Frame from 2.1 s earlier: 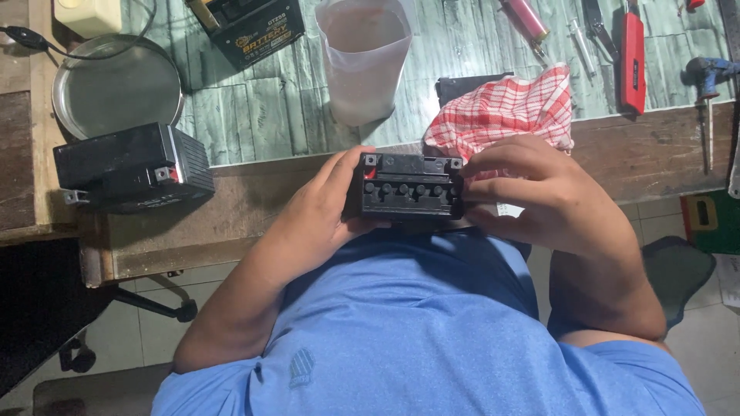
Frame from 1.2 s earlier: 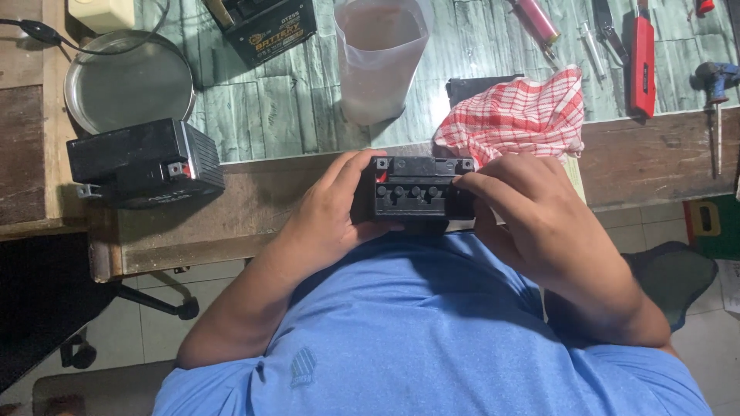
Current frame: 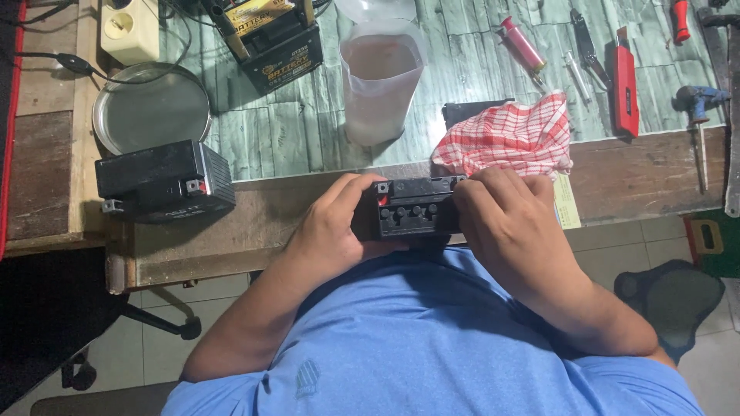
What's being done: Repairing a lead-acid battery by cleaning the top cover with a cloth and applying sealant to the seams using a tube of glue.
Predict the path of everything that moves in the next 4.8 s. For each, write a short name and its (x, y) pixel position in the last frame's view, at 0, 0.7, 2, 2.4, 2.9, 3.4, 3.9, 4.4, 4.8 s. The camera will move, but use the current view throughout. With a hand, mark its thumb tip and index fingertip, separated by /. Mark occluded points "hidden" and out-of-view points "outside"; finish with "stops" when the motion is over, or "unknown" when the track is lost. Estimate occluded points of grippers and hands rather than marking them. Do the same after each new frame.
black battery with exposed cell caps: (419, 208) (421, 207) (420, 209) (422, 209) (425, 209) (426, 206) (422, 210) (428, 206) (430, 221)
left hand: (406, 246)/(385, 181) (405, 246)/(387, 182) (408, 248)/(387, 182) (408, 249)/(387, 180) (409, 255)/(398, 184) (408, 241)/(395, 232) (416, 244)/(396, 168) (415, 249)/(394, 169) (386, 217)/(399, 189)
right hand: (467, 201)/(463, 203) (466, 204)/(459, 198) (446, 242)/(419, 205) (434, 240)/(409, 210) (470, 240)/(453, 214) (452, 239)/(487, 222) (423, 242)/(423, 210) (502, 180)/(498, 160) (501, 184)/(523, 185)

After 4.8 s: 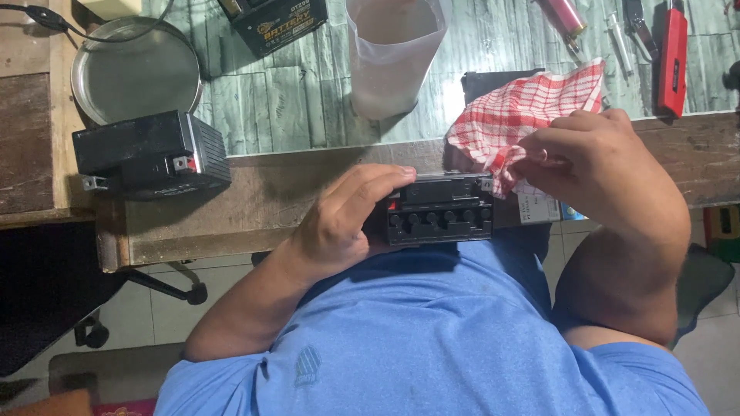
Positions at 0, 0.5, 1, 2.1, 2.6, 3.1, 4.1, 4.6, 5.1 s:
metal scalpel: (641, 29) (641, 29) (641, 29) (632, 17) (587, 68) (472, 195) (433, 179) stops
left hand: (391, 202)/(406, 174) (371, 191)/(409, 179) (359, 194)/(407, 175) (393, 208)/(402, 164) (418, 231)/(404, 161) (399, 198)/(410, 177) (411, 231)/(407, 173) (415, 237)/(406, 172) (365, 184)/(408, 170)
right hand: (519, 166)/(545, 169) (508, 216)/(509, 203) (435, 241)/(425, 218) (639, 21)/(655, 16) (670, 18)/(681, 5) (520, 198)/(510, 187) (461, 169)/(448, 175) (450, 178)/(437, 179) (458, 182)/(448, 174)

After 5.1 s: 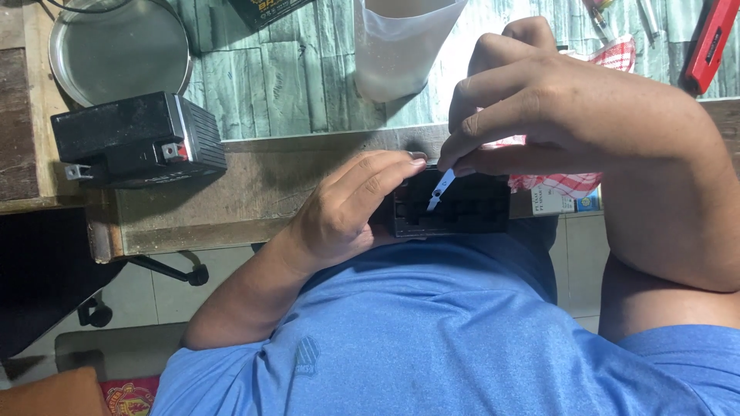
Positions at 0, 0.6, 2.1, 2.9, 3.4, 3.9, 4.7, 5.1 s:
black battery with exposed cell caps: (450, 202) (450, 201) (447, 187) (451, 185) (452, 184) (451, 183) (444, 188) (444, 189)
metal scalpel: (445, 183) (447, 179) (449, 157) (479, 125) (491, 118) (487, 120) (525, 132) (590, 132)
left hand: (368, 174)/(416, 162) (368, 174)/(415, 160) (431, 231)/(412, 146) (429, 241)/(421, 181) (420, 231)/(421, 195) (399, 187)/(399, 201) (332, 154)/(326, 145) (421, 260)/(411, 143)
right hand: (469, 175)/(458, 167) (462, 170)/(451, 166) (468, 146)/(450, 144) (494, 110)/(487, 103) (501, 106)/(502, 100) (498, 110)/(489, 101) (542, 131)/(529, 103) (606, 138)/(591, 120)

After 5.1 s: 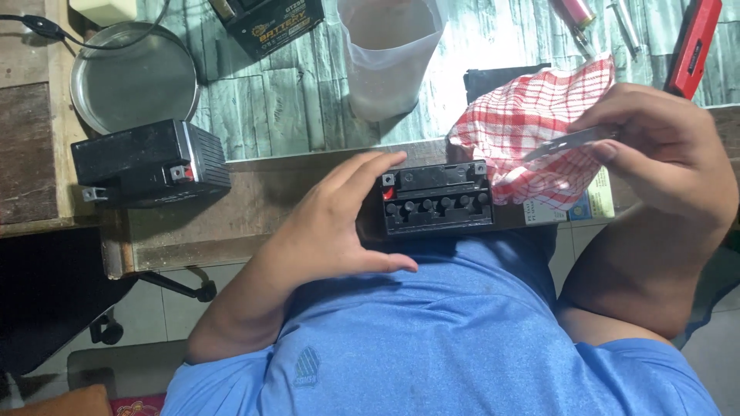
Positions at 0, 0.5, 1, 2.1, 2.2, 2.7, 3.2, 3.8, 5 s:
black battery with exposed cell caps: (436, 198) (438, 214) (440, 215) (434, 199) stops
metal scalpel: (575, 140) (577, 166) (546, 199) (544, 172) (544, 172) (542, 178) (541, 179) (537, 184) (530, 195)
left hand: (415, 267)/(402, 155) (419, 239)/(411, 179) (421, 245)/(411, 180) (422, 245)/(406, 167) stops
right hand: (590, 144)/(575, 128) (586, 181)/(592, 153) (559, 212)/(590, 183) (560, 184)/(572, 157) (559, 183)/(573, 158) (562, 195)/(574, 165) (559, 194)/(571, 167) (553, 200)/(569, 179) (558, 214)/(577, 198)

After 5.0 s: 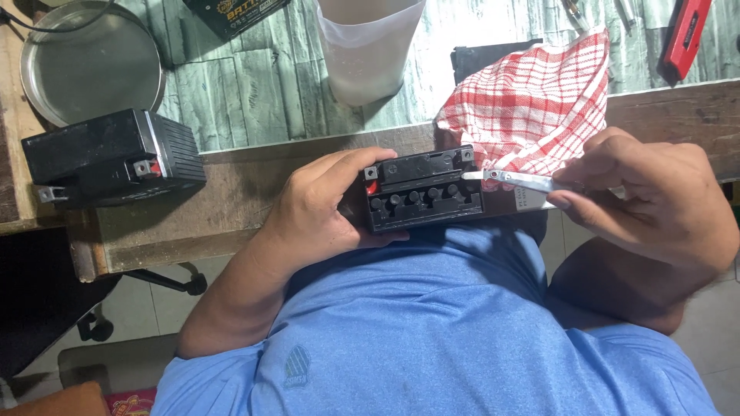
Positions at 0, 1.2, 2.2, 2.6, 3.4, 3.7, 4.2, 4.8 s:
right hand: (553, 200)/(572, 183) (556, 196)/(574, 176) (551, 198)/(566, 168) (548, 198)/(576, 178) (504, 163)/(508, 136) (471, 182)/(459, 169) (460, 170)/(484, 179) (455, 162)/(487, 180)

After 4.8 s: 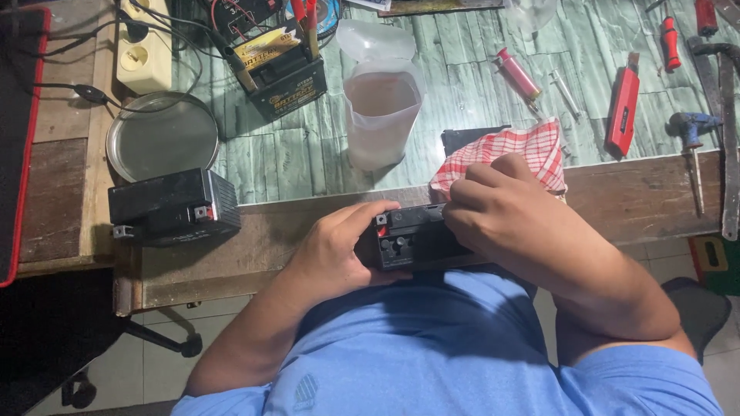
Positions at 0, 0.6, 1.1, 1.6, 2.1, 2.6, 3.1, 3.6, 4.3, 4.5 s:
right hand: (447, 214)/(473, 228) (462, 213)/(471, 229) (490, 204)/(494, 203) (542, 177)/(518, 157) (476, 243)/(460, 222) (478, 244)/(462, 222) (466, 222)/(464, 205) (457, 219)/(456, 215) (458, 219)/(461, 217) (455, 217)/(461, 218)

